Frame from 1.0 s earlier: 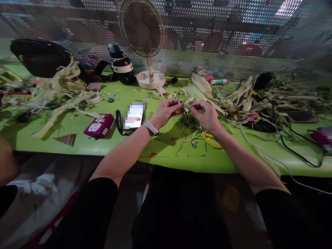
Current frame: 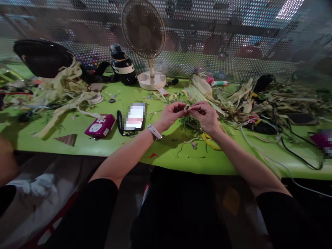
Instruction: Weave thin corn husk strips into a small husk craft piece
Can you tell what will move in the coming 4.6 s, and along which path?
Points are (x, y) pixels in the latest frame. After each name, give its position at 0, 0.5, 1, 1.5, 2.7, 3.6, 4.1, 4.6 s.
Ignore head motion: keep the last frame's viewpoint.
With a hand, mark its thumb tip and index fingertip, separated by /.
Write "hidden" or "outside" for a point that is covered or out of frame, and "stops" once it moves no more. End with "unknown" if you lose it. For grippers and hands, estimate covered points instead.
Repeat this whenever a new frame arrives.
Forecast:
left hand: (190, 112)/(187, 108) (191, 113)/(188, 108) (190, 114)/(192, 110) (188, 108)/(188, 106) (188, 109)/(187, 110) (189, 105)/(185, 107) (190, 106)/(185, 108) (185, 102)/(182, 107)
right hand: (188, 110)/(189, 111) (189, 110)/(191, 111) (190, 113)/(193, 114) (190, 110)/(192, 111) (190, 110)/(194, 107) (190, 108)/(194, 110) (193, 105)/(194, 108) (196, 104)/(198, 108)

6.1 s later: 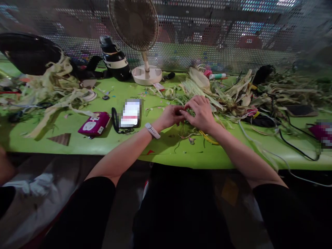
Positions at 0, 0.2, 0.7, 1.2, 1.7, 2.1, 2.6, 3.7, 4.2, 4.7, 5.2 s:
small woven corn husk piece: (184, 111) (185, 112) (188, 115) (188, 119) (185, 108) (185, 103) (185, 100) (187, 108) (187, 110) (187, 107) (182, 114)
left hand: (187, 117)/(184, 118) (186, 119)/(184, 120) (192, 119)/(189, 119) (191, 123)/(187, 128) (183, 102)/(187, 108) (187, 103)/(183, 108) (181, 98)/(182, 101) (187, 116)/(188, 111) (190, 115)/(186, 115) (187, 111)/(186, 109) (190, 122)/(188, 119)
right hand: (181, 111)/(185, 111) (182, 113)/(185, 111) (186, 109)/(188, 112) (185, 111)/(190, 114) (198, 93)/(201, 106) (188, 106)/(193, 110) (191, 98)/(199, 107) (189, 98)/(197, 111) (184, 102)/(192, 112) (187, 100)/(194, 110) (182, 114)/(194, 120)

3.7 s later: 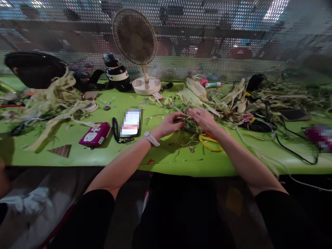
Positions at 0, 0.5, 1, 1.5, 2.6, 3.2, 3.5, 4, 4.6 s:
small woven corn husk piece: (186, 116) (185, 118) (186, 116) (181, 122) (186, 123) (185, 120) (184, 123) (186, 120) (186, 118)
left hand: (186, 123)/(187, 119) (189, 123)/(185, 123) (186, 119)/(185, 117) (189, 129)/(187, 127) (187, 119)/(185, 122) (188, 120)/(183, 121) (187, 121)/(183, 125) (185, 117)/(184, 115) (184, 114)/(181, 109)
right hand: (187, 107)/(196, 118) (182, 111)/(191, 120) (185, 109)/(193, 118) (181, 122)/(192, 127) (189, 111)/(196, 121) (188, 123)/(190, 123) (187, 120)/(188, 122) (190, 119)/(191, 121) (187, 120)/(188, 120)

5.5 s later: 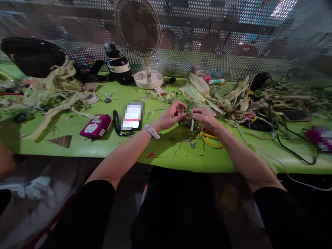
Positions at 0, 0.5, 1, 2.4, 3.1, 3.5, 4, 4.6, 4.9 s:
small woven corn husk piece: (191, 119) (189, 110) (186, 110) (189, 105) (186, 106) (184, 110) (187, 113) (186, 113) (189, 115)
left hand: (190, 115)/(185, 110) (183, 114)/(186, 109) (188, 113)/(187, 112) (190, 112)/(189, 111) (186, 108)/(182, 113) (188, 111)/(184, 115) (183, 114)/(185, 117) (191, 117)/(188, 121) (192, 121)/(187, 124)
right hand: (191, 116)/(195, 120) (191, 108)/(190, 109) (189, 106)/(189, 108) (193, 100)/(197, 107) (189, 108)/(190, 107) (186, 113)/(191, 112) (189, 105)/(192, 109) (189, 107)/(189, 112) (187, 106)/(187, 112)

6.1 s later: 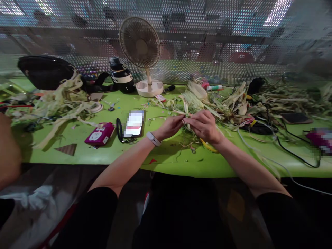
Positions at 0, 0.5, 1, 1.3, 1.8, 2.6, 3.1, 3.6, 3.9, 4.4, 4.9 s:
small woven corn husk piece: (185, 114) (186, 114) (183, 115) (182, 118) (179, 130) (186, 118) (187, 116) (184, 111) (187, 112) (185, 113) (187, 114)
left hand: (187, 122)/(182, 126) (186, 121)/(187, 124) (188, 118)/(187, 123) (189, 121)/(182, 127) (186, 135)/(182, 134) (191, 127)/(186, 128) (188, 118)/(189, 122) (186, 118)/(187, 110) (187, 120)/(184, 111) (186, 116)/(178, 110) (187, 122)/(184, 114)
right hand: (189, 123)/(182, 124) (196, 119)/(190, 113) (187, 115)/(191, 122) (186, 114)/(192, 122) (178, 130)/(180, 131) (186, 117)/(188, 116) (191, 110)/(194, 109) (187, 118)/(185, 113) (193, 108)/(193, 111) (187, 119)/(186, 109) (188, 115)/(189, 114)

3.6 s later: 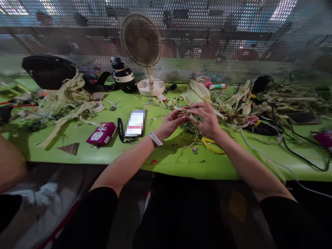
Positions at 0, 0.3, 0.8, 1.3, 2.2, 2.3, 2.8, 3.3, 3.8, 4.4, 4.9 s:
small woven corn husk piece: (186, 111) (189, 112) (186, 113) (189, 114) (191, 114) (191, 113) (187, 116) (186, 114) (190, 112) (190, 113) (196, 108)
left hand: (188, 118)/(188, 109) (189, 120)/(186, 111) (188, 116)/(179, 110) (189, 122)/(185, 113) (190, 120)/(191, 118) (188, 117)/(191, 117) (189, 118)/(191, 121) (187, 114)/(185, 123) (190, 120)/(188, 119) (192, 123)/(191, 120) (186, 123)/(191, 115)
right hand: (189, 118)/(186, 113) (194, 108)/(194, 111) (189, 119)/(188, 109) (189, 115)/(190, 114) (193, 109)/(200, 101) (192, 109)/(198, 104) (189, 113)/(193, 112) (189, 112)/(193, 112) (191, 110)/(194, 109) (189, 113)/(193, 111) (198, 106)/(200, 106)

